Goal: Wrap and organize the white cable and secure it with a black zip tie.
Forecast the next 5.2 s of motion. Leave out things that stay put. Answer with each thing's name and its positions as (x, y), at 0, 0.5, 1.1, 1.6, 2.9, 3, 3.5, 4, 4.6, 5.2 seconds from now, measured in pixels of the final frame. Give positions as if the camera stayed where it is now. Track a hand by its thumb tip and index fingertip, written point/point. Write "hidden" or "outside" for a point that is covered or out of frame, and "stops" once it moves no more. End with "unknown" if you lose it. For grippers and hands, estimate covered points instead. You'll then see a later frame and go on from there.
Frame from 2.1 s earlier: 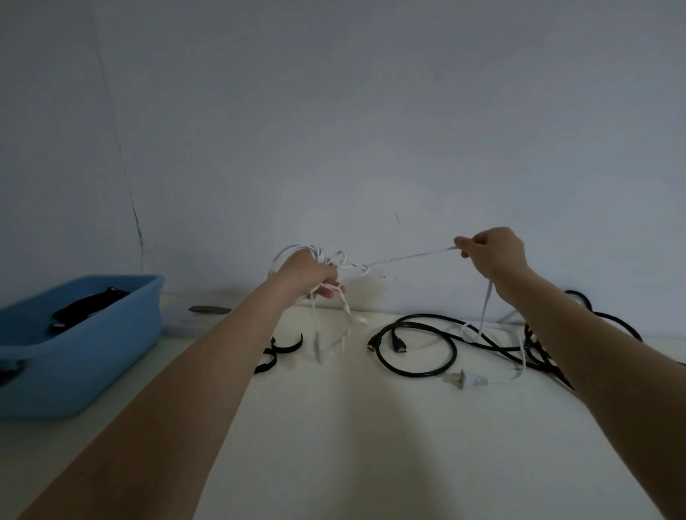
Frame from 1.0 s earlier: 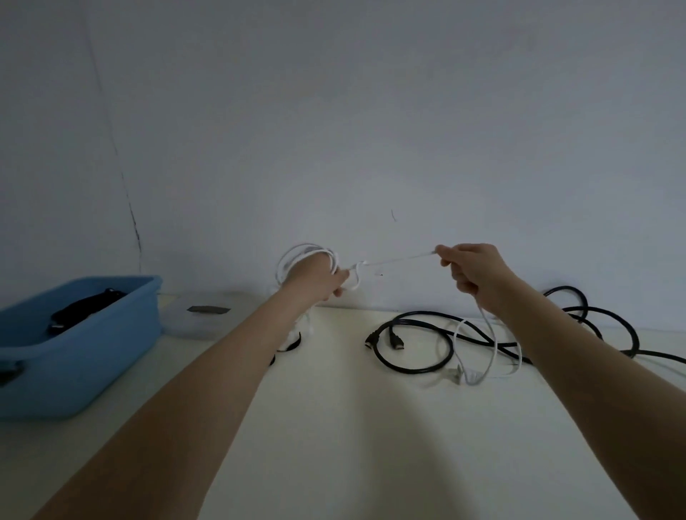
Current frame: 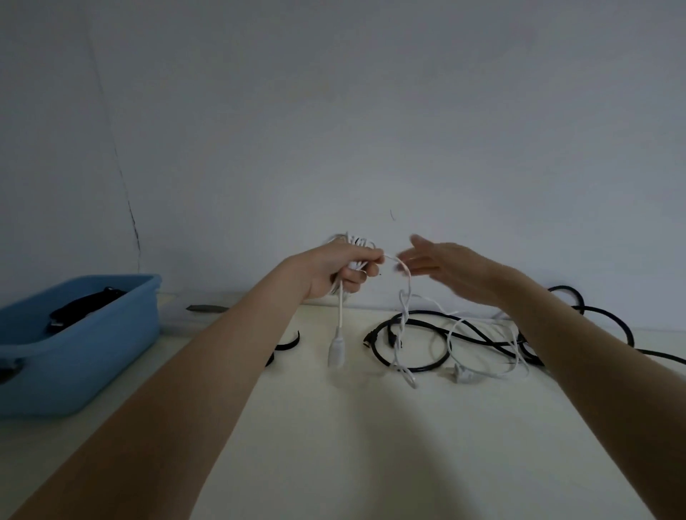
white power cable: (354, 252) (389, 275) (373, 227) (352, 246) (347, 250) (339, 251) (318, 260) (314, 264) (305, 250) (303, 274)
left hand: (381, 257)/(382, 266) (424, 261)/(459, 268) (396, 172)/(410, 160) (400, 226)/(404, 209) (374, 270)/(374, 270) (366, 268)/(368, 272) (342, 270)/(343, 277) (335, 268)/(339, 279) (305, 241)/(312, 247) (326, 274)/(328, 284)
right hand: (405, 250)/(397, 267) (404, 244)/(416, 264) (421, 269)/(405, 265) (421, 259)/(438, 279) (428, 238)/(422, 257) (418, 243)/(415, 250) (408, 245)/(418, 248) (429, 218)/(420, 235) (384, 257)/(381, 271) (458, 185)/(436, 186)

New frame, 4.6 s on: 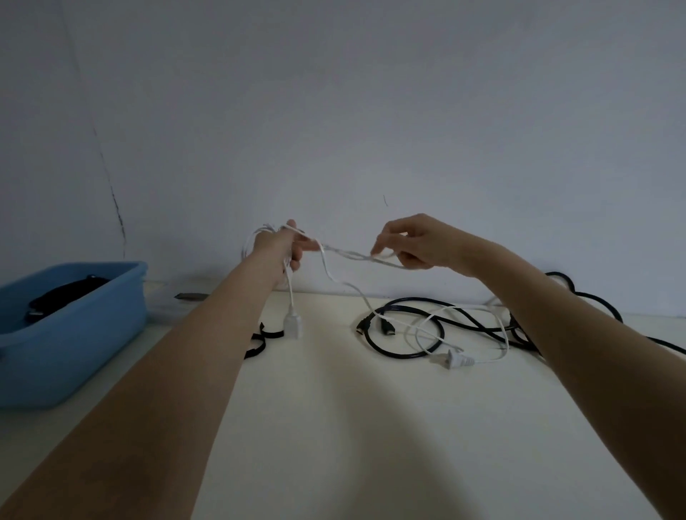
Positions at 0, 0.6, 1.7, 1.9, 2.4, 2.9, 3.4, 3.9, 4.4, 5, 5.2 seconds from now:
white power cable: (297, 236) (295, 260) (342, 262) (345, 241) (348, 193) (380, 274) (373, 186) (337, 221) (382, 298) (347, 179) (375, 223)
left hand: (297, 226)/(304, 233) (318, 260)/(320, 271) (360, 221)/(382, 261) (352, 189)/(389, 225) (334, 132)/(345, 141) (409, 299)/(424, 296) (407, 127)/(412, 100) (378, 214)/(353, 199) (420, 318)/(441, 323) (383, 121)/(388, 117) (411, 178)/(431, 184)
right hand: (377, 242)/(374, 257) (455, 168)/(431, 169) (367, 236)/(352, 235) (377, 227)/(351, 262) (374, 284)/(389, 304) (400, 229)/(419, 239) (388, 250)/(403, 274) (378, 272)/(406, 287) (461, 183)/(473, 213) (439, 298)/(454, 301) (421, 240)/(393, 259)

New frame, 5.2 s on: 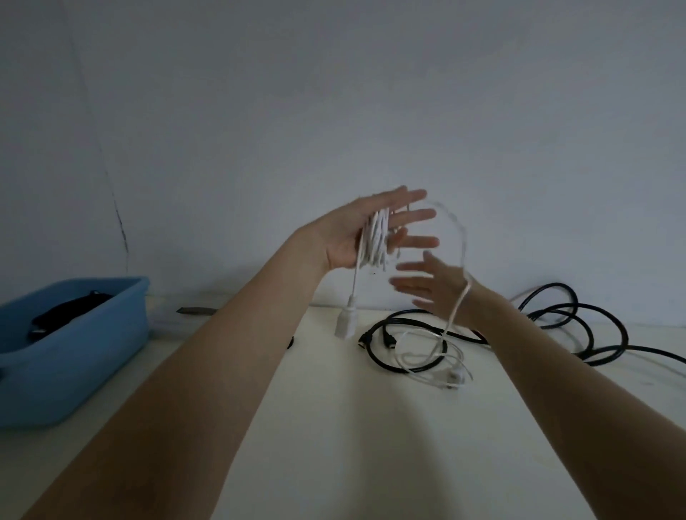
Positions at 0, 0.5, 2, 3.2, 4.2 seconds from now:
white power cable: (375, 238) (355, 243) (358, 212) (367, 244) (378, 235)
left hand: (410, 195)/(430, 199) (382, 188)/(407, 189) (396, 198)/(375, 173) (419, 238)/(387, 221) (419, 243)/(404, 209)
right hand: (421, 253)/(393, 273) (430, 226)/(423, 245) (393, 268)/(417, 297) (403, 270)/(434, 294) (395, 298)/(388, 299)

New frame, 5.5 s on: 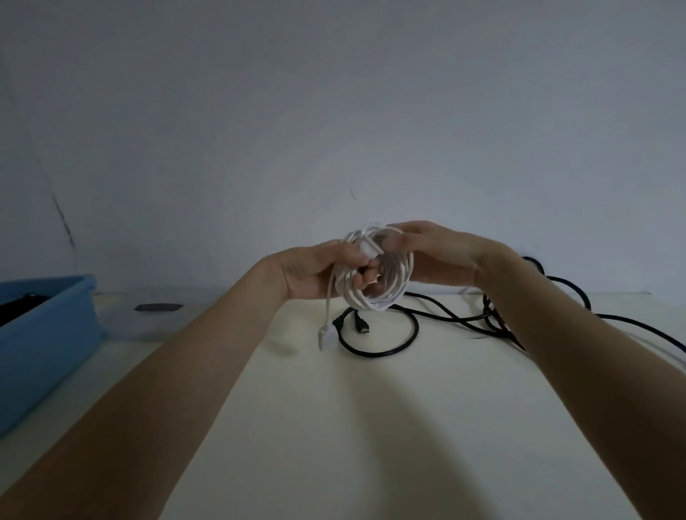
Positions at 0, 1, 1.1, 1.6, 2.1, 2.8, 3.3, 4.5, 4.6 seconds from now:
white power cable: (374, 268) (340, 221) (327, 229) (261, 273) (187, 309) (275, 312) (316, 303) (331, 280) (330, 278)
black cable tie strap: (247, 340) (247, 340) (247, 340) (247, 340) (237, 341) (278, 264) (301, 289) (327, 275) (325, 274)
left hand: (381, 266)/(379, 269) (340, 207)/(338, 213) (323, 214)/(321, 221) (266, 255)/(261, 259) (204, 294)/(190, 297) (260, 260)/(279, 287) (318, 276)/(324, 278) (315, 277)/(324, 257) (312, 276)/(319, 253)
right hand: (373, 248)/(356, 257) (327, 292)/(324, 293) (327, 281)/(326, 285) (256, 313)/(258, 313) (250, 341)/(241, 328) (280, 259)/(273, 276) (309, 284)/(318, 287) (335, 260)/(338, 264) (335, 259)/(337, 261)

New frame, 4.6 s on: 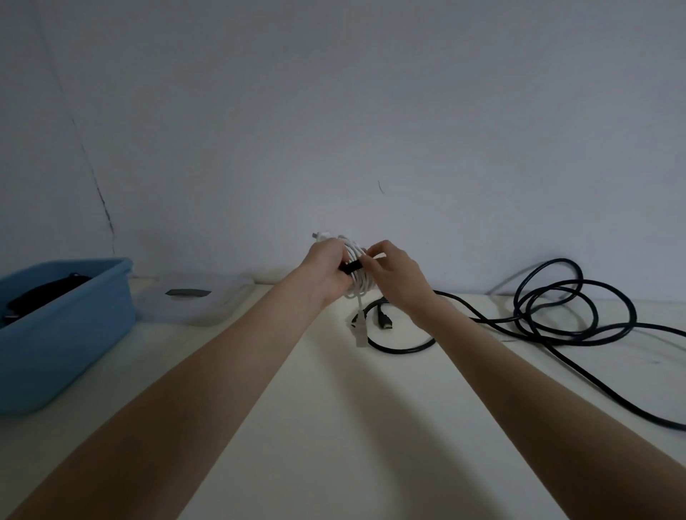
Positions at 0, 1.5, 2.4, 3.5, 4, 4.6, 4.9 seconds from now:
white power cable: (356, 271) (364, 262) (377, 280) (366, 292) (353, 305) stops
black cable tie strap: (352, 267) (369, 249) (357, 254) (375, 247) (369, 269) (367, 268) (357, 281)
left hand: (339, 269)/(346, 246) (370, 270)/(376, 257) (360, 262)/(363, 261) (375, 254)/(382, 264) (366, 282)/(366, 285) (358, 269)/(362, 276) (363, 272)/(360, 285)
right hand: (362, 252)/(363, 254) (369, 260)/(365, 227) (367, 264)/(356, 243) (374, 237)/(364, 249) (371, 256)/(367, 268) (373, 264)/(367, 274) (377, 270)/(360, 271)

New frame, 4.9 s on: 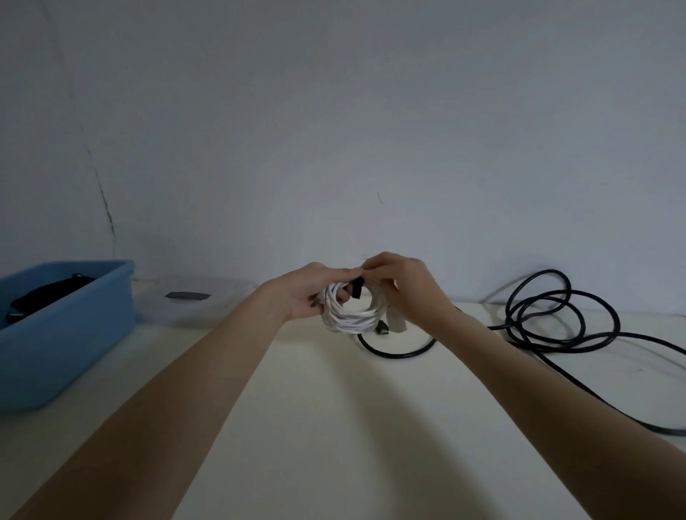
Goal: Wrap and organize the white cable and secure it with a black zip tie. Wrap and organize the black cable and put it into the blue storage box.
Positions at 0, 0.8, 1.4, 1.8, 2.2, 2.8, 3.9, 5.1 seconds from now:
white power cable: (354, 306) (350, 308) (358, 309) (357, 309) (338, 287) (94, 252) outside hidden
black cable tie strap: (357, 286) (355, 277) (356, 281) (352, 281) (346, 266) (112, 233) hidden hidden
black cable tie strap: hidden hidden hidden hidden (239, 347) hidden (261, 329) hidden
left hand: (362, 278)/(359, 290) (362, 288)/(365, 282) (359, 294)/(354, 275) (348, 276)/(340, 270) (326, 292)/(318, 289) (82, 246)/(42, 240) (256, 346)/(269, 344) (374, 286)/(371, 263)
right hand: (376, 276)/(360, 277) (360, 275)/(362, 288) (361, 283)/(362, 287) (357, 280)/(356, 281) (357, 298)/(359, 283) (119, 251)/(144, 242) (278, 355)/(276, 355) (415, 250)/(416, 257)

